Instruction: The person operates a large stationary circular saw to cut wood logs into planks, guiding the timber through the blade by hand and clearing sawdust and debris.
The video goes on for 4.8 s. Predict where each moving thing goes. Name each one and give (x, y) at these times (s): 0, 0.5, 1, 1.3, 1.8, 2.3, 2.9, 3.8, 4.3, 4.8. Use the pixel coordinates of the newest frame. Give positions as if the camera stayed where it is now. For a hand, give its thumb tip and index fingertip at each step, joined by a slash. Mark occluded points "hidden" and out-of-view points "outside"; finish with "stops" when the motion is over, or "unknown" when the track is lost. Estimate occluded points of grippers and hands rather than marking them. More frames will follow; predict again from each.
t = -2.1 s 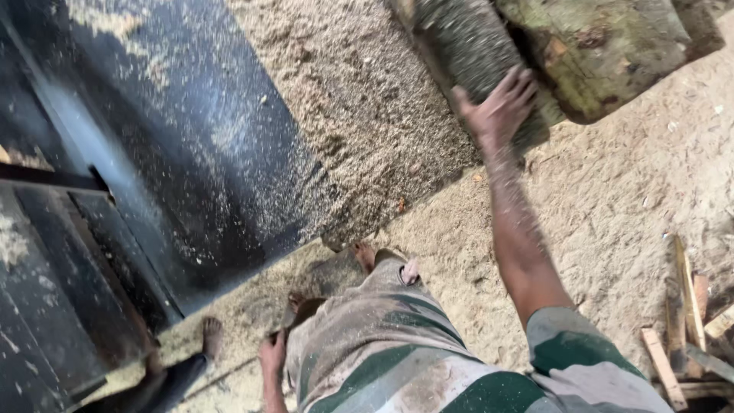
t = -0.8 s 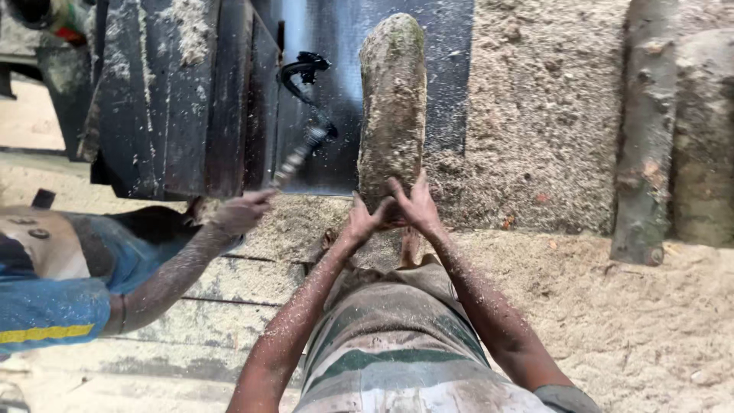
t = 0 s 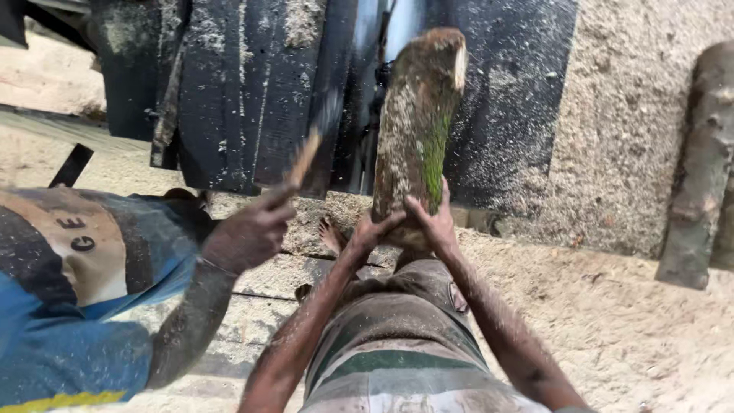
short thick mossy log: (417, 135) (399, 160) (408, 99) (416, 54) (407, 25) outside outside outside (445, 131) (409, 191)
left hand: (401, 217)/(385, 216) (394, 255)/(364, 225) (405, 192)/(372, 171) (415, 138)/(383, 129) (411, 105)/(360, 92) (394, 112)/(371, 69) (407, 63)/(368, 44) (368, 191)/(358, 184) (452, 218)/(414, 191) (392, 259)/(376, 238)
right hand: (410, 202)/(453, 178) (397, 231)/(432, 200) (406, 168)/(440, 141) (418, 114)/(450, 91) (422, 69)/(451, 65) (432, 51)/(450, 49) outside (520, 7)/(515, 12) (482, 168)/(465, 174) (404, 248)/(441, 219)

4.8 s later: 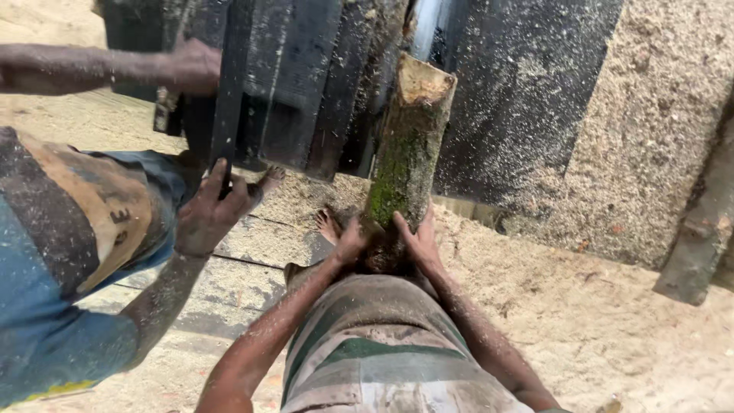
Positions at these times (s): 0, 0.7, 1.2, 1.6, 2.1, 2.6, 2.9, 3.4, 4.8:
short thick mossy log: (407, 161) (428, 55) (437, 2) outside outside outside outside outside (379, 38)
wide dark spacer board: (344, 80) (344, 80) (344, 80) (344, 80) (344, 80) (344, 80) (337, 48) (332, 41) (332, 41)
left hand: (377, 230)/(361, 210) (414, 166)/(376, 117) (429, 79)/(383, 39) (424, 83)/(373, 71) (441, 18)/(389, 14) (334, 148)/(337, 159) (328, 152)/(302, 153) (313, 188)/(279, 196) (333, 136)/(341, 108)
right hand: (395, 216)/(434, 195) (418, 112)/(453, 100) (435, 26)/(469, 25) (430, 71)/(447, 65) (452, 8)/(473, 5) outside (344, 85)/(361, 61) (378, 90)/(375, 76) (348, 60)/(409, 50)

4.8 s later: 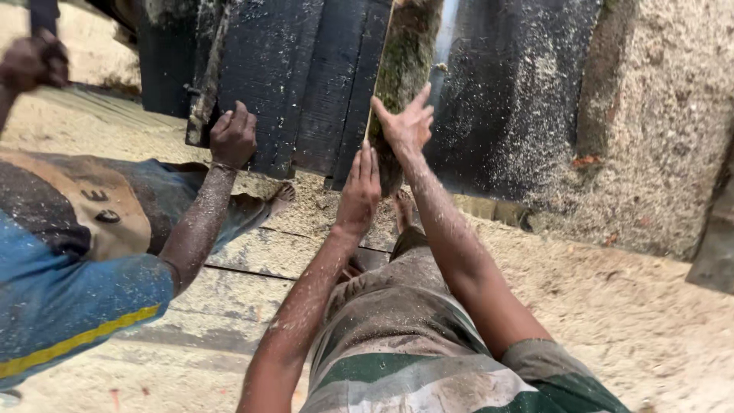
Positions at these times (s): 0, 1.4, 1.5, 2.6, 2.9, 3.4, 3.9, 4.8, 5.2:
short thick mossy log: (404, 80) (418, 29) (423, 20) hidden hidden hidden hidden hidden hidden
long thin knotty log: (719, 235) (719, 235) (719, 235) (719, 235) (719, 235) (719, 235) (719, 235) (719, 235) (682, 253)
small bark-covered wood slab: (606, 75) (606, 75) (606, 75) (395, 201) (383, 173) (421, 85) (430, 42) hidden hidden
left hand: (360, 175)/(368, 149) (380, 93)/(393, 64) (376, 89)/(392, 58) (360, 273)/(369, 270) (358, 240)/(367, 241) (393, 175)/(398, 190) (285, 288)/(283, 293) (309, 289)/(294, 287) (381, 259)/(368, 253)
right hand: (372, 100)/(432, 84) (426, 79)/(432, 70) (454, 108)/(463, 95) (371, 265)/(395, 240) (373, 228)/(389, 205) (412, 140)/(424, 121) (421, 83)/(450, 72) (615, 345)/(585, 335) (610, 325)/(580, 311)

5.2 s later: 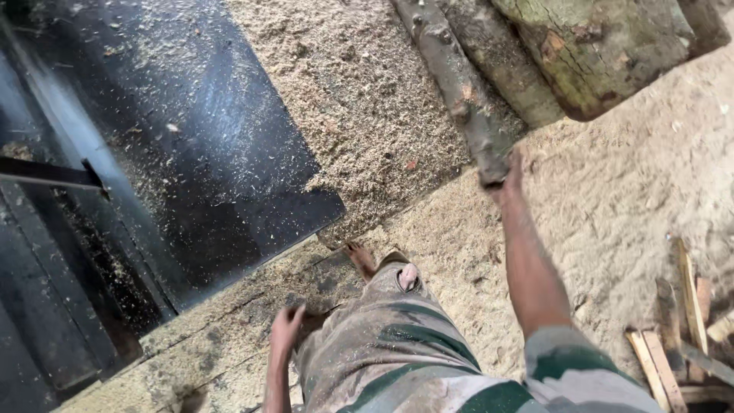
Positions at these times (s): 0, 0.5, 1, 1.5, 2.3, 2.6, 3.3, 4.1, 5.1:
long thin knotty log: (450, 75) (366, 119) (307, 169) (294, 226) (272, 275) (254, 249) (186, 166) (152, 109) (168, 130)
left hand: (306, 302)/(300, 304) (342, 230)/(306, 219) (354, 278)/(361, 281) (365, 291)/(337, 276) (378, 360)/(366, 336) (367, 340)/(349, 322) (318, 234)/(288, 253) (242, 136)/(223, 173) (296, 345)/(294, 339)
right hand: (518, 153)/(497, 164) (334, 251)/(317, 257) (335, 243)/(346, 230) (314, 291)/(328, 234) (331, 342)/(337, 291) (318, 324)/(329, 273) (254, 228)/(276, 185) (230, 135)/(240, 139) (242, 144)/(248, 138)

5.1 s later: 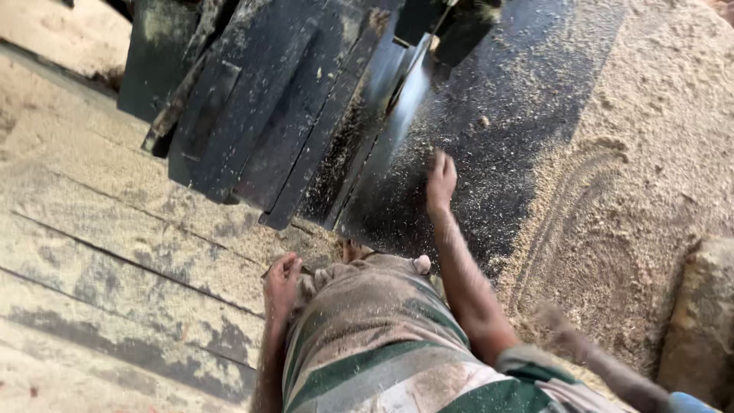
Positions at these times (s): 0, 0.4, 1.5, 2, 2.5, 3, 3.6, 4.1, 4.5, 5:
long thin knotty log: (436, 98) (437, 107) (338, 222) (367, 168) (376, 131) (359, 154) (376, 106) (395, 95) stops
wide dark spacer board: (325, 120) (325, 120) (325, 120) (325, 120) (325, 120) (325, 120) (325, 120) (275, 166) (287, 156) (284, 155)
left hand: (297, 259)/(294, 254) (291, 287)/(289, 277) (305, 345)/(289, 300) (335, 287)/(315, 234) (358, 223)/(335, 172) (308, 293)/(294, 270) (245, 264)/(237, 260) (227, 253)/(255, 258) (220, 218)/(204, 213) (239, 277)/(245, 273)
right hand: (443, 152)/(441, 151) (461, 194)/(459, 193) (320, 279)/(342, 266) (351, 224)/(371, 211) (370, 160)/(388, 150) (352, 223)/(361, 210) (387, 116)/(393, 107) (298, 193)/(314, 181) (293, 184)/(305, 170) (316, 233)/(319, 221)

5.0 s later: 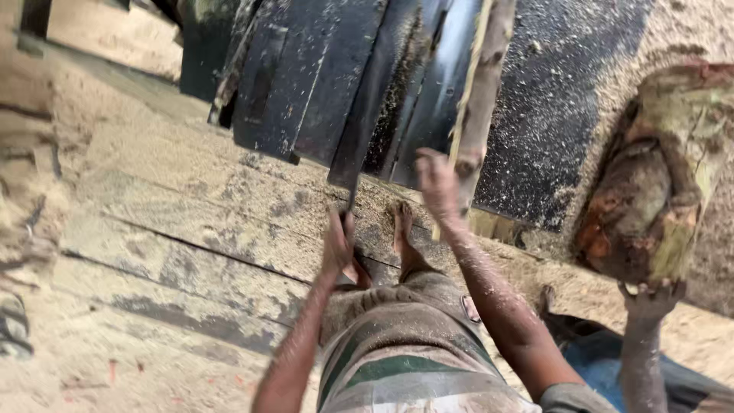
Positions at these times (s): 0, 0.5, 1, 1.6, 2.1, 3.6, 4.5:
long thin knotty log: (482, 98) (482, 98) (472, 132) (406, 137) (414, 78) hidden hidden
thin dark spacer strip: (376, 109) (397, 74) (399, 89) (399, 89) (399, 89) (453, 81) (343, 101)
left hand: (346, 216)/(348, 213) (357, 175)/(321, 188) (414, 246)/(402, 237) (371, 255)/(363, 259) (398, 196)/(354, 180) (381, 177)/(387, 189) (323, 208)/(319, 214)
right hand: (419, 162)/(420, 150) (384, 99)/(392, 75) (444, 169)/(496, 141) (375, 174)/(420, 159) (391, 96)/(437, 84) (435, 174)/(460, 143) (415, 161)/(421, 152)

